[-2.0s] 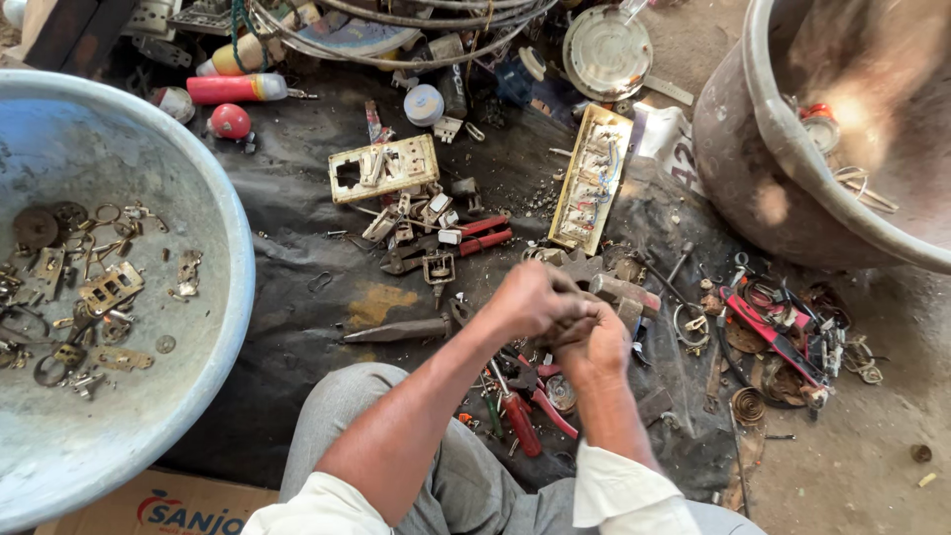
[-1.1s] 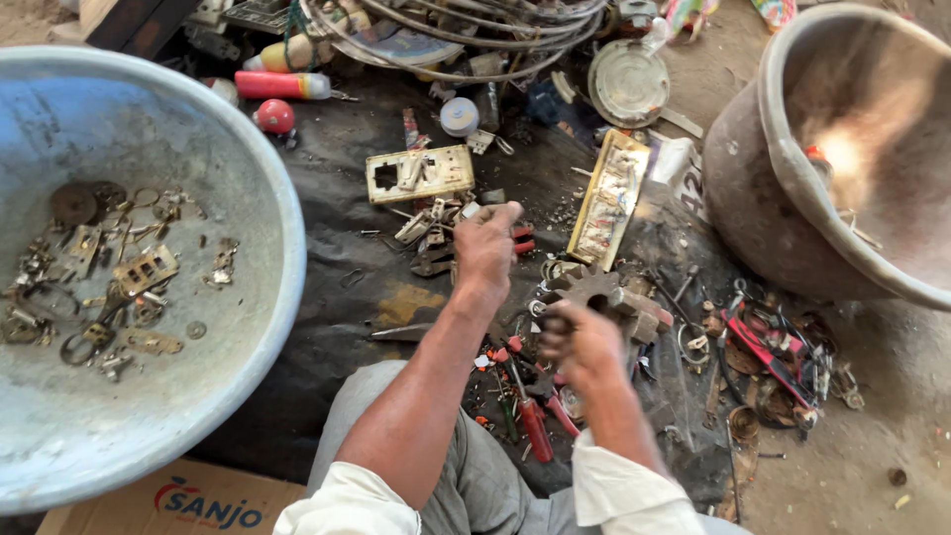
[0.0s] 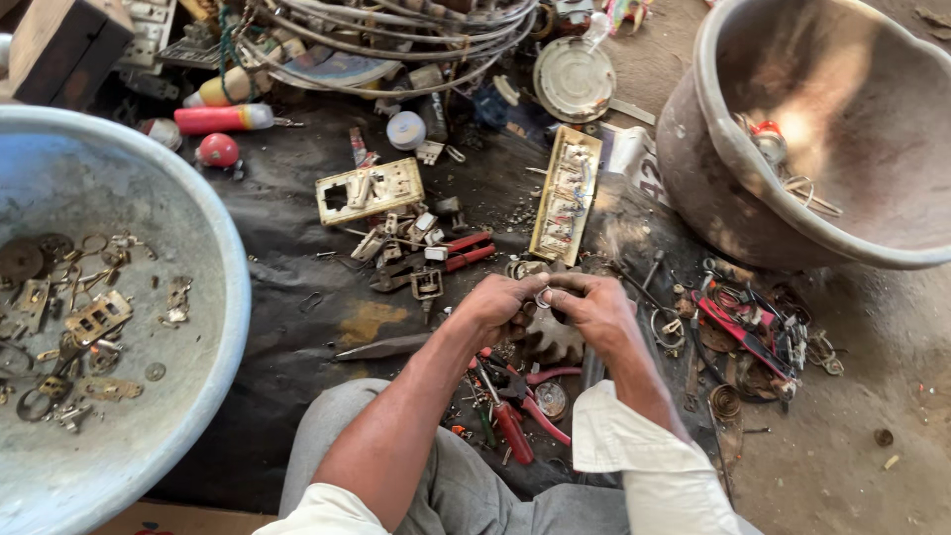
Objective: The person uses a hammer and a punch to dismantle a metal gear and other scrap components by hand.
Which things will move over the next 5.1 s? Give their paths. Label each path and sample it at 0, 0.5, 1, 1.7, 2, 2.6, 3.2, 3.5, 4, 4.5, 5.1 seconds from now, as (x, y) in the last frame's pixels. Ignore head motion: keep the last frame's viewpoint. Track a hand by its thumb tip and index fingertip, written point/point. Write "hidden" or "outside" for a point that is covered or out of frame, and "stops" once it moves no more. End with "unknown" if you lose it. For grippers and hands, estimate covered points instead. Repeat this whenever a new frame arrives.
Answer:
small metal and white plastic switch part: (541, 297) (548, 325) (554, 320) (550, 321) (551, 326) (555, 309) (559, 307) (558, 324) (567, 314) (505, 252) (537, 306)
left hand: (545, 275)/(541, 298) (559, 286)/(552, 290) (549, 324)/(560, 310) (545, 302)/(551, 291) (545, 301)/(546, 301) (556, 300)/(557, 300) (563, 304)/(563, 298) (546, 284)/(546, 286) (563, 318)/(564, 306) (501, 245)/(502, 242) (530, 305)/(532, 295)
right hand: (552, 296)/(548, 281) (582, 302)/(555, 298) (603, 302)/(562, 291) (617, 305)/(574, 288) (577, 306)/(561, 294) (564, 306)/(564, 299) (568, 311)/(574, 300) (583, 314)/(573, 296) (612, 306)/(592, 285) (629, 302)/(585, 274) (613, 372)/(618, 355)

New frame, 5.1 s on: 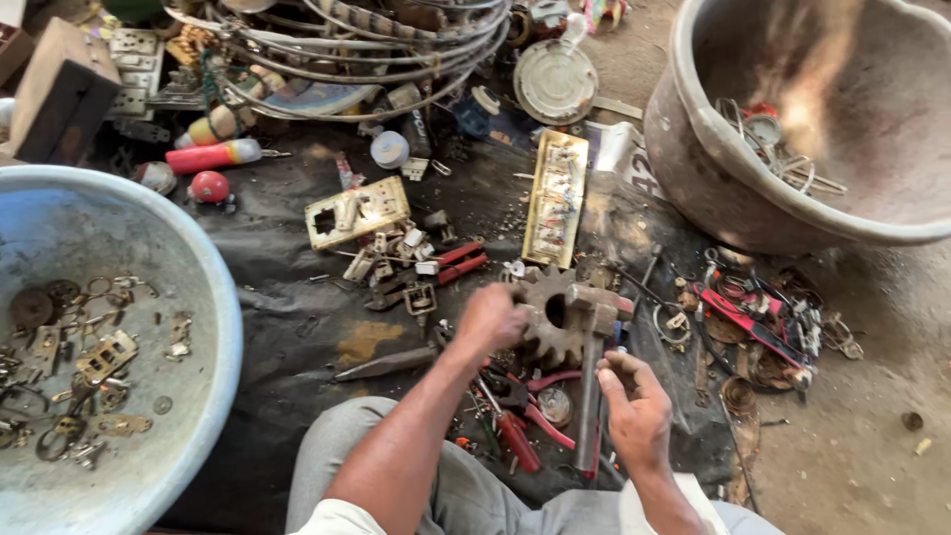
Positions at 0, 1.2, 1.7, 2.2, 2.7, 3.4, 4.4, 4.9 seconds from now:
metal hammer: (593, 349) (580, 336) (576, 333) (585, 333) (579, 331) (559, 300) (516, 316) (583, 365)
small metal and white plastic switch part: (526, 309) (506, 283) (513, 300) (523, 308) (521, 307) (506, 270) hidden hidden
left hand: (518, 308)/(521, 298) (506, 282)/(507, 279) (514, 293)/(518, 294) (524, 309)/(521, 305) (524, 303)/(523, 298) (501, 268)/(501, 270) (531, 288)/(538, 295) (526, 310)/(547, 298)
right hand: (604, 368)/(607, 350) (575, 380)/(598, 345) (576, 381)/(596, 345) (575, 374)/(588, 353) (568, 363)/(590, 334) (538, 320)/(537, 317) (531, 310)/(540, 293) (642, 354)/(652, 346)

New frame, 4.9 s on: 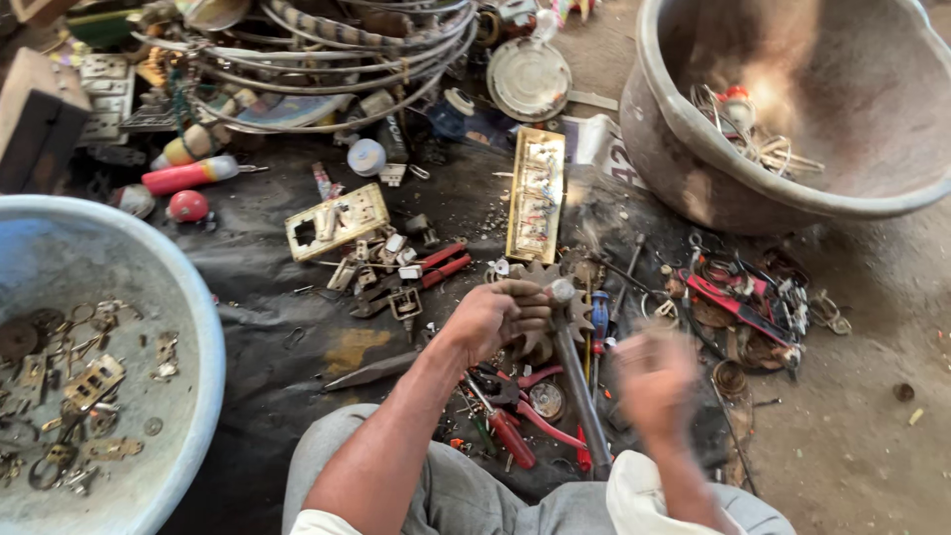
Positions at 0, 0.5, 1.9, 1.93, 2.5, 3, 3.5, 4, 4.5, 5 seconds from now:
metal hammer: (571, 354) (604, 325) (595, 293) (595, 293) (595, 293) (581, 329) (595, 303) (575, 303) (614, 297) (573, 301)
small metal and white plastic switch part: hidden hidden (560, 332) (560, 331) (566, 332) (516, 291) (508, 287) hidden hidden hidden
left hand: (518, 304)/(538, 291) (525, 303)/(535, 286) (556, 338)/(569, 305) (559, 338)/(570, 307) (564, 331)/(562, 320) (508, 302)/(519, 283) (503, 307)/(510, 277) (465, 262)/(471, 265) (456, 256)/(471, 263) (448, 256)/(475, 266)
right hand: (635, 341)/(645, 332) (569, 379)/(577, 360) (569, 338)/(563, 335) (570, 338)/(564, 335) (570, 338)/(570, 336) (555, 352)/(565, 341) (565, 352)/(571, 331) (574, 360)/(575, 333) (599, 353)/(604, 320) (583, 351)/(583, 325)

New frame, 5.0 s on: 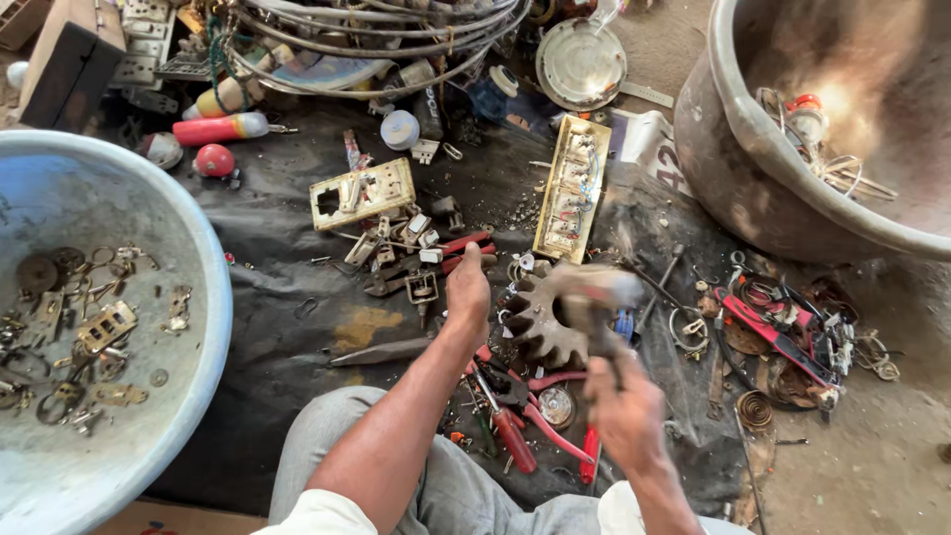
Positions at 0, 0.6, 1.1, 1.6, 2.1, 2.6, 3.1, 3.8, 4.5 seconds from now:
small metal and white plastic switch part: hidden (527, 301) (535, 310) (535, 313) (534, 310) (532, 310) (531, 309) (508, 283) (527, 290)
left hand: (469, 246)/(495, 259) (531, 302)/(528, 297) (533, 318)/(533, 314) (533, 318)/(536, 308) (533, 319)/(532, 314) (533, 316)/(530, 310) (534, 315)/(531, 310) (508, 287)/(507, 279) (523, 288)/(532, 290)
right hand: (598, 366)/(601, 337) (602, 346)/(586, 353) (596, 360)/(586, 352) (583, 367)/(596, 346) (590, 364)/(602, 345) (583, 361)/(595, 343) (590, 361)/(602, 339) (593, 358)/(603, 332) (591, 362)/(591, 341)

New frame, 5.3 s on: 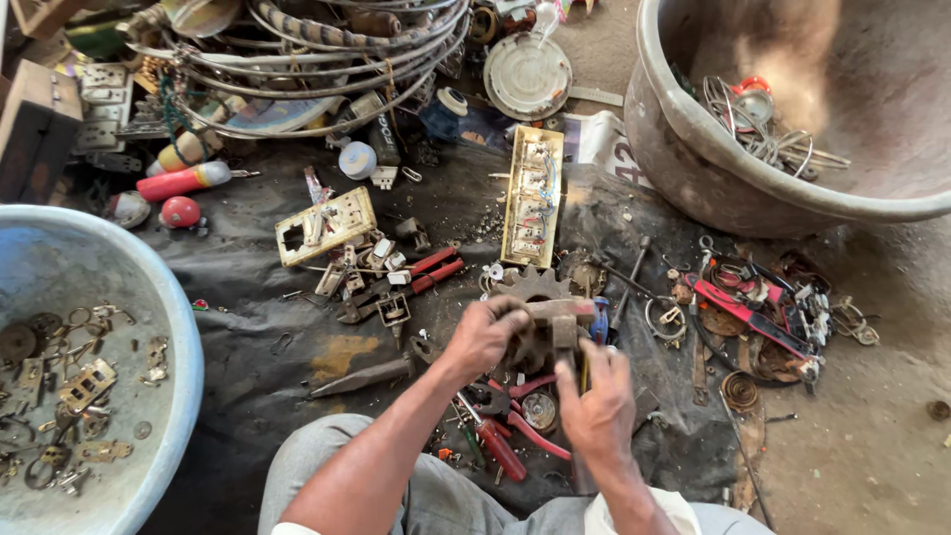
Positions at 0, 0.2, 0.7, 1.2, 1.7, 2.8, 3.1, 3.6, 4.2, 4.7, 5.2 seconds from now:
metal hammer: (566, 345) (586, 324) (586, 324) (586, 324) (586, 324) (586, 324) (586, 324) (586, 324) (586, 324) (586, 324) (573, 333)
dark spray can with white lettering: (385, 141) (385, 141) (385, 141) (385, 141) (385, 141) (385, 141) (385, 141) (385, 141) (396, 134) (442, 169) (480, 326)
small metal and white plastic switch part: (523, 314) (545, 341) (548, 343) (547, 352) (533, 367) (513, 386) (276, 369) hidden hidden hidden hidden
left hand: (524, 316)/(530, 322) (544, 342)/(547, 351) (545, 338)/(549, 352) (544, 340)/(547, 353) (529, 315)/(537, 324) (459, 258)/(463, 260) (447, 252)/(453, 257) (406, 232)/(432, 258) (406, 152)/(391, 135) (444, 224)/(447, 188) (469, 359)/(458, 315)
right hand: (561, 363)/(577, 342) (556, 350)/(551, 338) (558, 347)/(549, 342) (556, 348)/(553, 347) (551, 358)/(539, 358) (523, 377)/(510, 370) (310, 377)/(298, 346) (564, 390)/(568, 380) (507, 411)/(511, 395) (533, 392)/(534, 377) (574, 364)/(591, 357)

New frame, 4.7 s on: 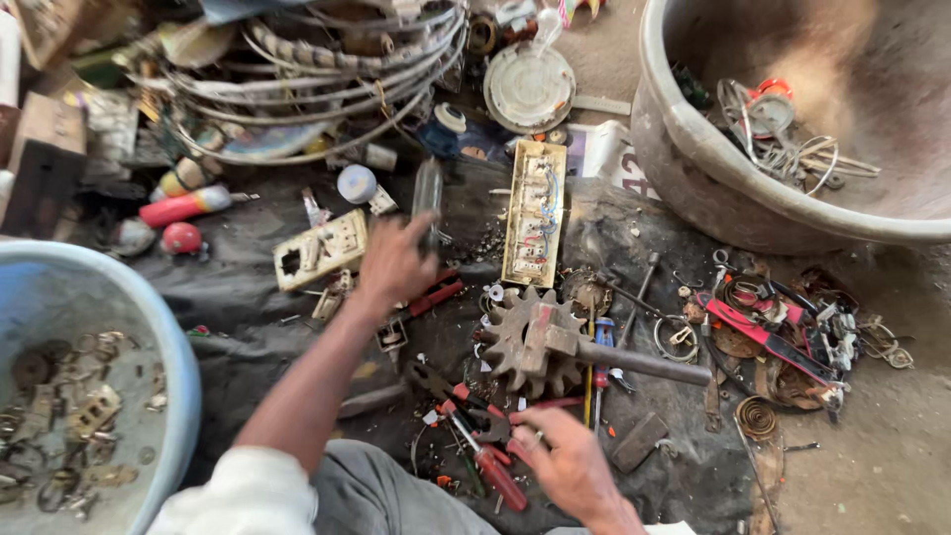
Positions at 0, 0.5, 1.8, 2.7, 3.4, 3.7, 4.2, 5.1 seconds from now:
metal hammer: (591, 351) (568, 362) (615, 396) (552, 372) (579, 359) (560, 365) (564, 359) (584, 371)
dark spray can with white lettering: (426, 201) (469, 358) (468, 371) (471, 360) (478, 350) (480, 361) (487, 361) (468, 346)
left hand: (432, 254)/(433, 218) (460, 391)/(448, 346) (454, 396)/(443, 381) (454, 377)/(452, 362) (459, 359)/(460, 351) (459, 362)/(468, 333) (463, 364)/(471, 341) (456, 376)/(457, 348)
right hand: (522, 427)/(524, 411) (569, 394)/(587, 385) (573, 417)/(577, 423) (552, 403)/(573, 392) (570, 408)/(585, 386) (556, 404)/(572, 392) (560, 395)/(583, 385) (570, 411)/(572, 411)

